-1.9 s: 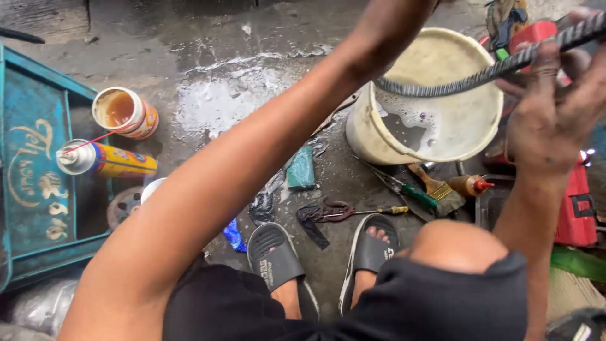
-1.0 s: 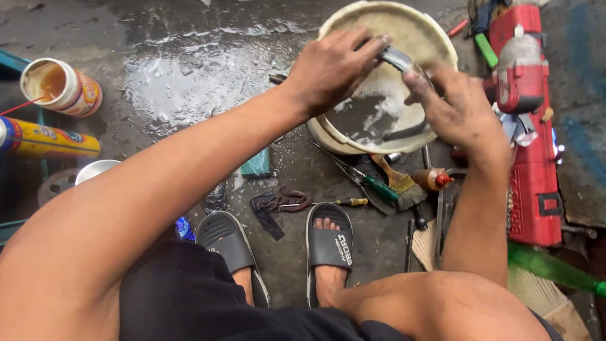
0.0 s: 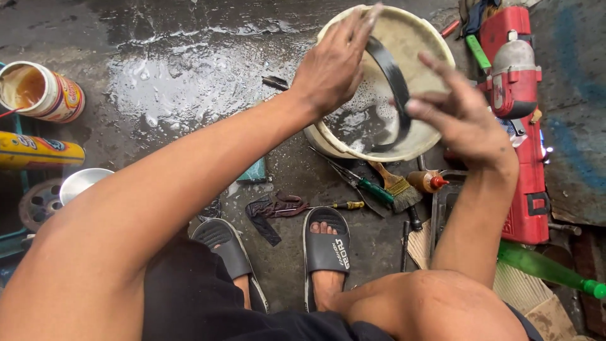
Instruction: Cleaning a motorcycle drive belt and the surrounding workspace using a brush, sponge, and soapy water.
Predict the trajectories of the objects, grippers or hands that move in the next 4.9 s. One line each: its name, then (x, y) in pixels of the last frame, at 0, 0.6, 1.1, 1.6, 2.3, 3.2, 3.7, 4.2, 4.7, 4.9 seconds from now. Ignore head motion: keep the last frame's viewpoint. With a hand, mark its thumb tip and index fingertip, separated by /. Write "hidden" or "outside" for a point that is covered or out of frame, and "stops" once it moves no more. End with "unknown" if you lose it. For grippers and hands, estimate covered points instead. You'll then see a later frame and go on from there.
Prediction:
black toothed drive belt: (388, 87) (385, 97) (389, 85) (384, 99) (386, 101) (384, 95) (400, 95) (411, 98) (373, 109) (379, 112)
left hand: (354, 57)/(376, 5) (361, 75)/(369, 29) (365, 77)/(381, 14) (349, 86)/(381, 45) (344, 63)/(354, 66) (344, 57)/(377, 26) (338, 66)/(360, 38) (301, 62)/(305, 58) (283, 79)/(316, 85) (335, 34)/(326, 44)
right hand: (412, 112)/(420, 57) (407, 113)/(403, 78) (399, 119)/(402, 78) (393, 125)/(394, 79) (399, 106)/(411, 55) (391, 120)/(391, 94) (433, 100)/(436, 34) (443, 148)/(466, 115) (413, 166)/(424, 151) (426, 169)/(426, 158)

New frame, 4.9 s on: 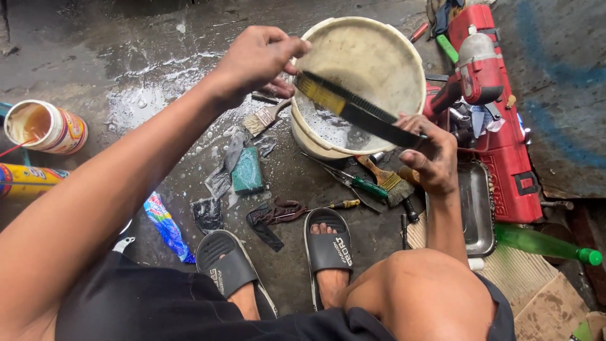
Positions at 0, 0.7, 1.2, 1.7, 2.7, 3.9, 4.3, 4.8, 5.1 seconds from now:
black toothed drive belt: (355, 109) (372, 90) (365, 104) (349, 86) (342, 71) (333, 79) (333, 80) (339, 79) (342, 82)
left hand: (306, 45)/(301, 56) (266, 71)/(293, 87) (291, 88)/(289, 18) (268, 74)/(275, 66) (242, 43)/(247, 47) (247, 55)/(243, 70) (247, 60)/(242, 78) (254, 71)/(252, 83) (260, 81)/(251, 95)
right hand: (403, 154)/(405, 146) (393, 145)/(428, 140) (407, 160)/(417, 177) (418, 111)/(428, 105) (442, 85)/(447, 77) (420, 82)/(433, 78) (420, 81)/(434, 74) (426, 78)/(438, 75) (426, 81)/(439, 78)

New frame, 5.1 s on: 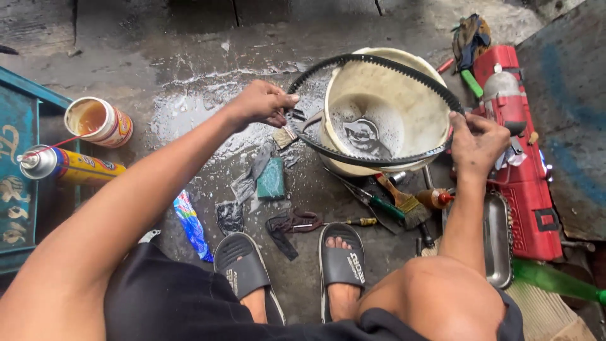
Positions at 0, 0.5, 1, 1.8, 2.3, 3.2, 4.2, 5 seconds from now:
black toothed drive belt: (373, 110) (322, 74) (237, 54) (214, 81) (260, 82) (319, 69) (175, 163) (219, 189)
worn wooden brush with pale bristles: (289, 134) (289, 134) (289, 134) (289, 134) (289, 134) (289, 134) (289, 134) (293, 118)
left hand: (300, 103)/(290, 114) (239, 68)/(229, 67) (171, 52)/(162, 43) (111, 28)/(105, 34) (150, 43)/(150, 60) (224, 20)/(234, 16) (111, 163)/(147, 154) (165, 175)/(174, 173)
right hand: (452, 115)/(464, 114) (397, 100)/(416, 87) (310, 89)/(319, 71) (329, 118)/(330, 116) (327, 130)/(339, 113) (381, 130)/(399, 115) (270, 251)/(277, 222) (296, 125)/(313, 113)

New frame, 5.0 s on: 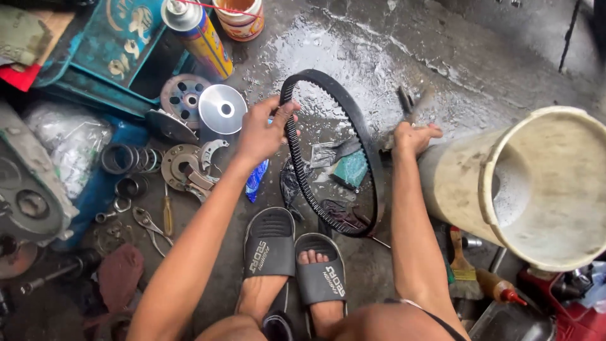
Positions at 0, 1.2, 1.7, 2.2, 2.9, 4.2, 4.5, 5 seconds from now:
black toothed drive belt: (331, 152) (335, 152) (335, 152) (338, 153) (316, 161) (361, 119) (367, 129) (342, 101)
worn wooden brush with pale bristles: (409, 118) (390, 153) (342, 141) (348, 142) (351, 145) (337, 146) (329, 132) (392, 134)
left hand: (293, 105)/(300, 108) (318, 108)/(321, 110) (319, 108)/(319, 108) (318, 111)/(324, 101) (314, 108)/(317, 103) (309, 161)/(296, 137) (318, 188)/(317, 177) (334, 89)/(333, 109)
right hand: (407, 127)/(433, 127) (351, 150)/(354, 146) (334, 147)/(335, 150) (343, 150)/(339, 151) (331, 144)/(333, 150) (327, 148)/(325, 148) (329, 137)/(323, 139) (367, 133)/(369, 131)

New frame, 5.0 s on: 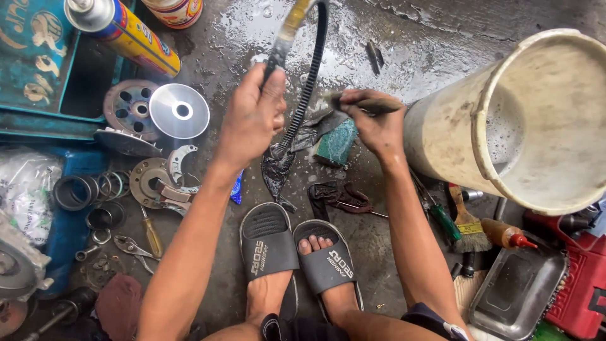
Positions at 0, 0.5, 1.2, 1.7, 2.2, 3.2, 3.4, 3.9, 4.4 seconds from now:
black toothed drive belt: (295, 81) (290, 107) (287, 107) (281, 107) (331, 15) (277, 69) (224, 46) (147, 31) (167, 55)
worn wooden brush with pale bristles: (365, 102) (347, 92) (325, 75) (450, 92) (503, 138) hidden hidden hidden hidden
left hand: (281, 69)/(287, 91) (298, 62)/(300, 61) (293, 67)/(281, 57) (282, 48)/(292, 58) outside/(286, 43) (250, 165)/(234, 151) (207, 141)/(197, 137) (131, 99)/(114, 94) (201, 129)/(186, 117)
right hand: (337, 107)/(340, 104) (331, 89)/(323, 91) (315, 79)/(313, 80) (419, 88)/(423, 76) (526, 120)/(554, 103) (308, 10)/outside outside outside (327, 86)/(325, 75)

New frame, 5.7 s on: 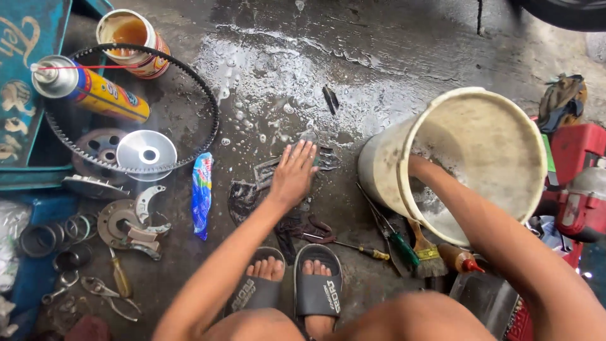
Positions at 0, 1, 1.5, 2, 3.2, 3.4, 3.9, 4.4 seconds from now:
green sponge: (307, 152) (304, 161) (302, 159) (284, 135) (272, 132) (278, 131) (287, 117) (284, 116)
thin gray scrap of cloth: (268, 170) (264, 162) (264, 164) (279, 123) (261, 123) hidden hidden hidden
left hand: (317, 166)/(316, 149) (311, 154)/(314, 140) (316, 178)/(285, 147) (288, 150)/(272, 121) (284, 162)/(286, 165) (285, 142)/(281, 119) (307, 128)/(304, 105) (305, 118)/(303, 103)
right hand: (375, 172)/(378, 168) (392, 170)/(396, 174) (395, 173)/(407, 164) (395, 169)/(405, 160) (326, 185)/(331, 184) (352, 158)/(338, 146) (433, 198)/(425, 211) (401, 190)/(403, 186)

